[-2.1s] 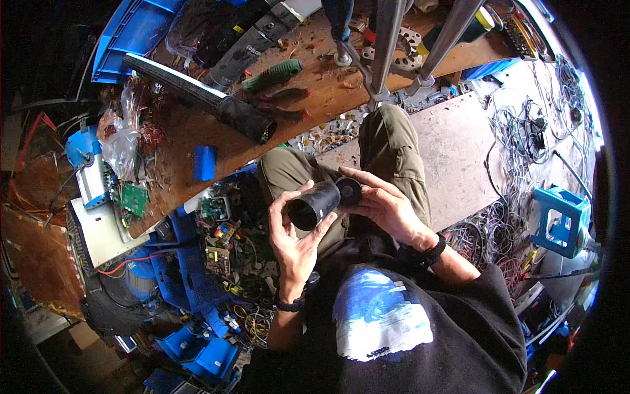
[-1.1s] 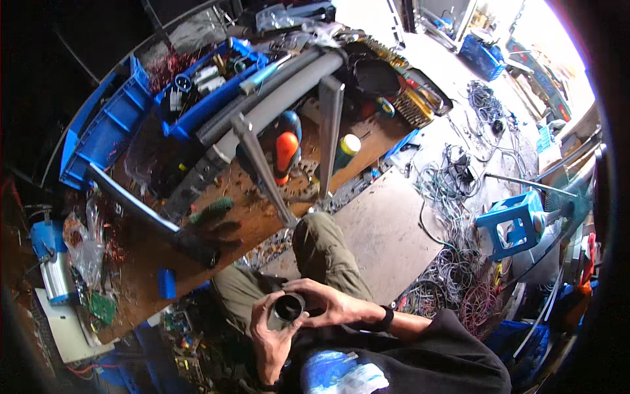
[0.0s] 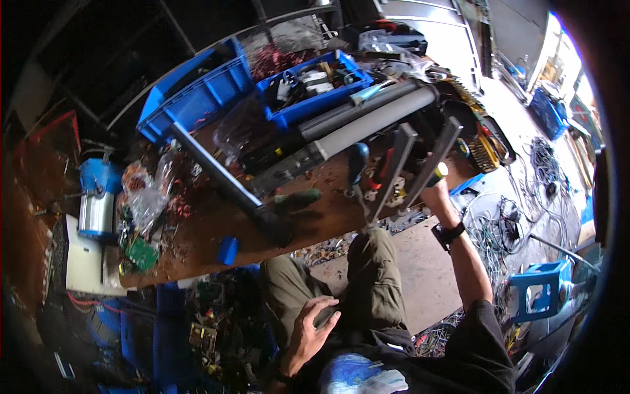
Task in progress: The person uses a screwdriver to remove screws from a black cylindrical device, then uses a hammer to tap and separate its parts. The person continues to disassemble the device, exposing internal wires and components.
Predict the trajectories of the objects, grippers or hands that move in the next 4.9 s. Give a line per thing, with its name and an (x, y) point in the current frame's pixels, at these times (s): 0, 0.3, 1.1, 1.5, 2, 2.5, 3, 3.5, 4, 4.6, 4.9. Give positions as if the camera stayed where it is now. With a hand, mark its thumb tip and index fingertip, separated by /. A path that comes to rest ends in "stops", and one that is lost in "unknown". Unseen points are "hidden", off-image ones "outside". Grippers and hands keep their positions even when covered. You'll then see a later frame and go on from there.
long black and white cylindrical device: (234, 187) (234, 187) (233, 187) (234, 190) (212, 214) (215, 211) (218, 199) (228, 190) (233, 190) (252, 199) (255, 204)
green-handled screwdriver: (295, 198) (295, 198) (295, 198) (295, 198) (295, 198) (290, 203) (372, 269) (355, 283) (357, 276) (372, 277) (365, 286)
left hand: (338, 314)/(334, 303) (298, 284)/(289, 270) (268, 210)/(237, 196) (258, 206)/(230, 199) (200, 215)/(225, 222) (193, 227)/(222, 214) (201, 194)/(227, 198) (225, 182)/(249, 190) (231, 182)/(249, 188) (272, 202)/(285, 211) (275, 208)/(292, 213)
right hand: (409, 176)/(416, 156) (425, 186)/(436, 160) (438, 199)/(449, 181) (367, 267)/(364, 255) (303, 210)/(298, 189) (300, 212)/(304, 197) (372, 285)/(392, 263) (352, 304)/(375, 283) (352, 296)/(374, 271) (369, 294)/(391, 271) (366, 304)/(374, 277)

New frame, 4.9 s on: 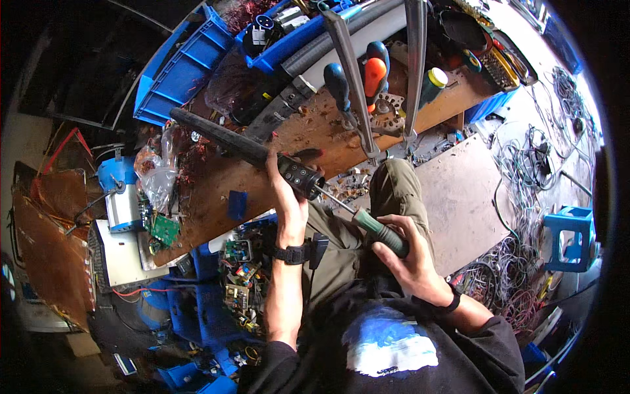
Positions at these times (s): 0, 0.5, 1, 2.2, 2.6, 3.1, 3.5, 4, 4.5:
green-handled screwdriver: (374, 228) (375, 227) (378, 226) (378, 221) (378, 219) (378, 214) (378, 214) (377, 224) (391, 217)
left hand: (268, 154)/(290, 155) (271, 160)/(292, 167) (260, 163)/(284, 164) (261, 160)/(280, 156) (264, 155)/(285, 152) (261, 159)/(276, 159) (264, 158)/(281, 160) (266, 157)/(283, 154) (275, 158)/(290, 154)
right hand: (376, 248)/(383, 217) (379, 245)/(382, 219) (387, 236)/(389, 218) (394, 232)/(394, 216) (395, 229)/(393, 214) (403, 215)/(389, 215) (402, 212)/(389, 215) (384, 246)/(387, 220) (408, 216)/(404, 218)

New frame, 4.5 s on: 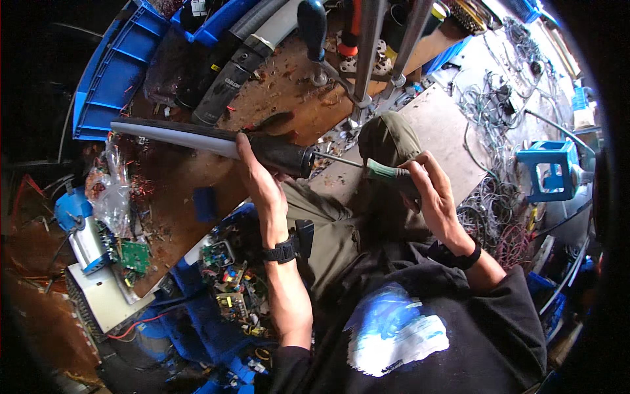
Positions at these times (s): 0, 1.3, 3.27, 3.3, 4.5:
green-handled screwdriver: (388, 175) (379, 186) (383, 169) (385, 168) (379, 175)
left hand: (238, 137)/(252, 130) (230, 157)/(243, 149) (223, 151)/(248, 147) (223, 151)/(248, 146) (231, 150)/(251, 146)
right hand: (409, 169)/(403, 173) (383, 195)/(379, 185) (396, 177)/(405, 152) (397, 179)/(410, 152) (392, 179)/(398, 154)

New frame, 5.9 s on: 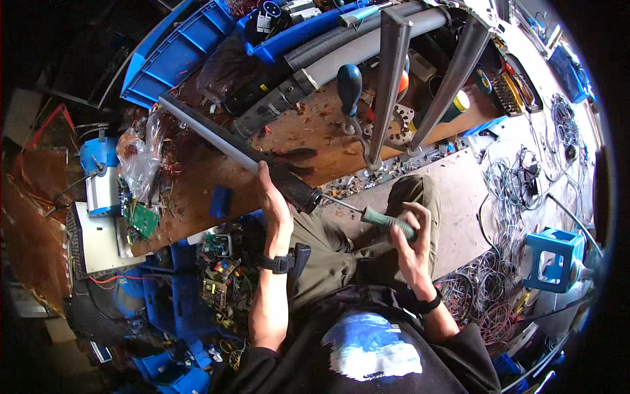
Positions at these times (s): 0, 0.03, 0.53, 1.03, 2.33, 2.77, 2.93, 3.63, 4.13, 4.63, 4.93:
long black and white cylindrical device: (245, 156) (245, 156) (246, 157) (246, 158) (246, 156) (248, 158) (247, 159) (246, 175) (246, 179) (248, 191) (247, 190)
green-handled screwdriver: (382, 221) (383, 220) (382, 219) (382, 219) (374, 226) (415, 217) (408, 215) (314, 229) (318, 236) (312, 254) (307, 249)
left hand: (258, 166)/(270, 164) (257, 166)/(270, 164) (257, 167)/(268, 164) (259, 168)/(269, 163) (260, 166)/(270, 161) (257, 165)/(279, 164) (254, 164)/(278, 163) (238, 178)/(268, 180) (237, 185)/(269, 184) (212, 185)/(256, 184) (208, 185)/(257, 185)
right hand: (391, 228)/(405, 204) (393, 227)/(406, 204) (390, 227)/(406, 203) (392, 223)/(400, 206) (385, 225)/(390, 213) (431, 206)/(429, 202) (423, 209)/(423, 201) (286, 237)/(304, 206) (292, 246)/(309, 216) (275, 265)/(299, 213) (268, 259)/(292, 208)

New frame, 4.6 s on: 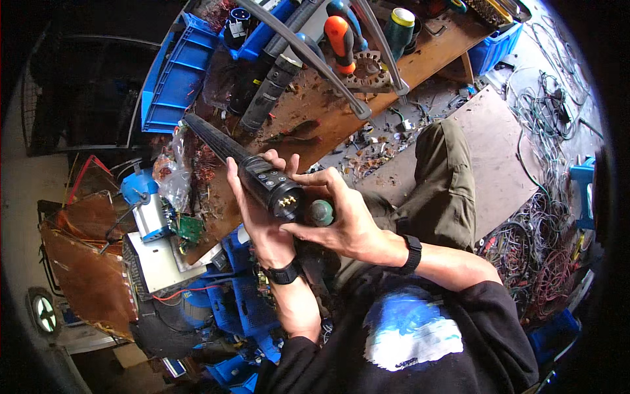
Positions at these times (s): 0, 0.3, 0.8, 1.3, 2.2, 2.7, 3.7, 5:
long black and white cylindrical device: (250, 169) (248, 168) (237, 166) (240, 149) (255, 142) (257, 137) (250, 123) (280, 158)
green-handled screwdriver: (320, 214) (312, 208) (303, 205) (309, 180) (342, 168) (338, 165) (329, 151) (368, 173)
left hand: (222, 173)/(259, 163) (219, 174)/(259, 163) (206, 171)/(243, 151) (211, 145)/(241, 127) (233, 137)/(274, 128) (232, 129)/(273, 126) (226, 109)/(273, 106) (296, 167)/(314, 168)
right hand: (288, 230)/(299, 177) (278, 225)/(288, 173) (266, 222)/(264, 166) (264, 199)/(278, 152) (308, 172)/(303, 172) (309, 170)/(303, 178) (293, 157)/(288, 168) (351, 186)/(356, 187)

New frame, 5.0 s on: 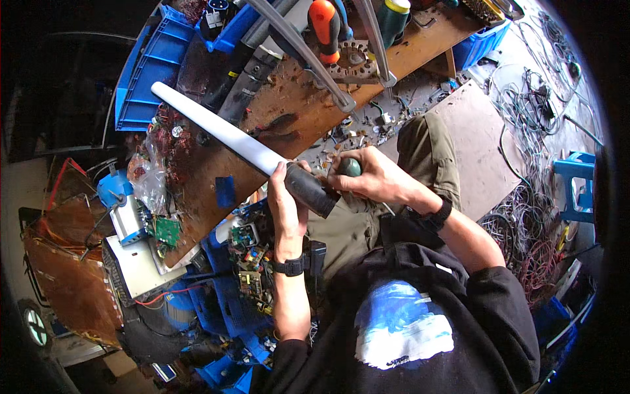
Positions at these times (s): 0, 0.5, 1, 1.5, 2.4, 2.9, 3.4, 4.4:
long black and white cylindrical device: (256, 155) (252, 157) (255, 159) (264, 163) (259, 152) (256, 146) (262, 135) (257, 136)
green-handled screwdriver: (350, 169) (352, 183) (345, 206) (359, 201) (360, 191) (356, 183) (358, 182) (343, 178)
left hand: (274, 164)/(292, 164) (269, 170)/(290, 164) (270, 168)/(289, 163) (280, 168)/(298, 166) (237, 152)/(267, 140) (229, 143)/(261, 137) (278, 143)/(262, 117) (233, 127)/(264, 131)
right hand: (333, 183)/(338, 184) (328, 198)/(334, 181) (323, 220)/(333, 202) (336, 215)/(339, 204) (326, 189)/(330, 201) (321, 177)/(318, 197) (331, 162)/(317, 181) (310, 174)/(307, 189)

